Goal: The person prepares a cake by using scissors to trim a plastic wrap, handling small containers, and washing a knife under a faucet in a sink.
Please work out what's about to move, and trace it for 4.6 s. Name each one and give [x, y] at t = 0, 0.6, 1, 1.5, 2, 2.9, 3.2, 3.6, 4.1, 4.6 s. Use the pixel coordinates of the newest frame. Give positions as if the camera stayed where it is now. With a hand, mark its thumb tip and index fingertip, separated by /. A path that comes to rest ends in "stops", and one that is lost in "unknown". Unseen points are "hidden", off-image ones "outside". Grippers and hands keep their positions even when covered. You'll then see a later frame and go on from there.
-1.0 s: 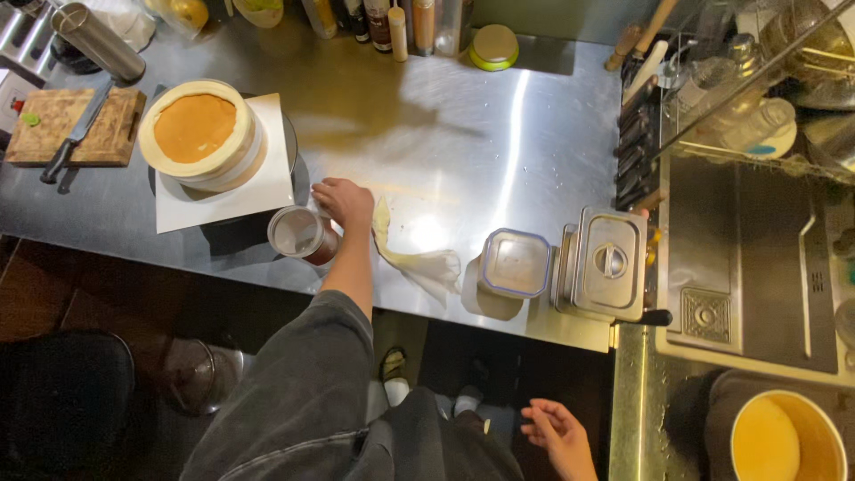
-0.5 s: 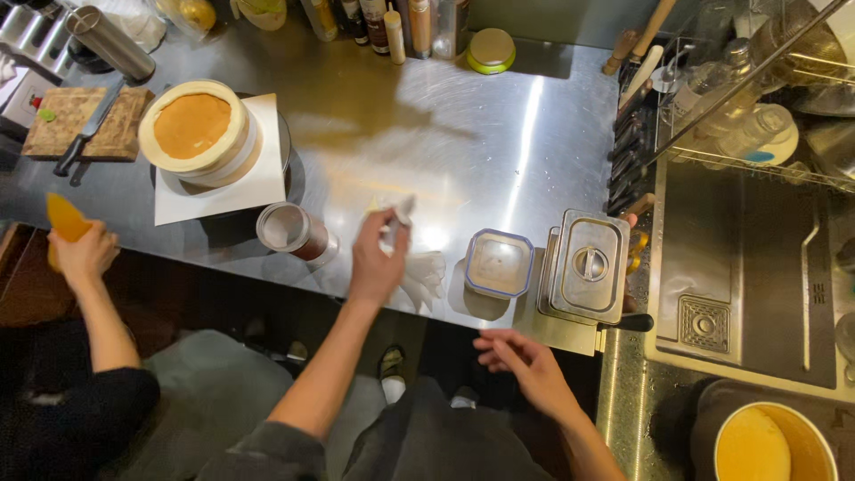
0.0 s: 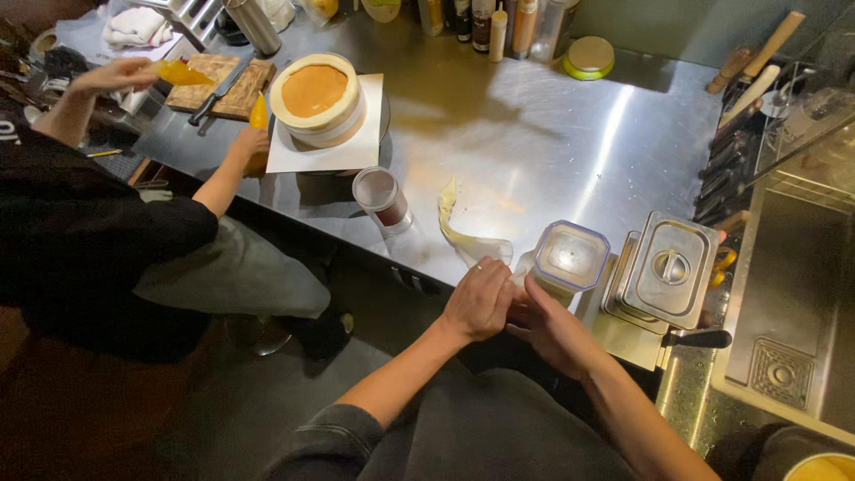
crumpled white paper towel: [522, 274] [557, 306] [573, 305] [619, 319] [666, 335] [656, 395] outside outside outside outside
left hand: [512, 282]/[506, 289] [550, 309]/[548, 331] [562, 286]/[572, 312] [613, 324]/[609, 323] [656, 374]/[671, 338] [657, 402]/[672, 387] outside/[642, 476] outside/[553, 473] [585, 480]/[591, 476] outside
right hand: [526, 274]/[492, 297] [547, 311]/[562, 264] [589, 312]/[602, 300] [694, 340]/[590, 317] [653, 332]/[636, 322] [651, 388]/[637, 384] [604, 469]/[599, 463] outside outside outside

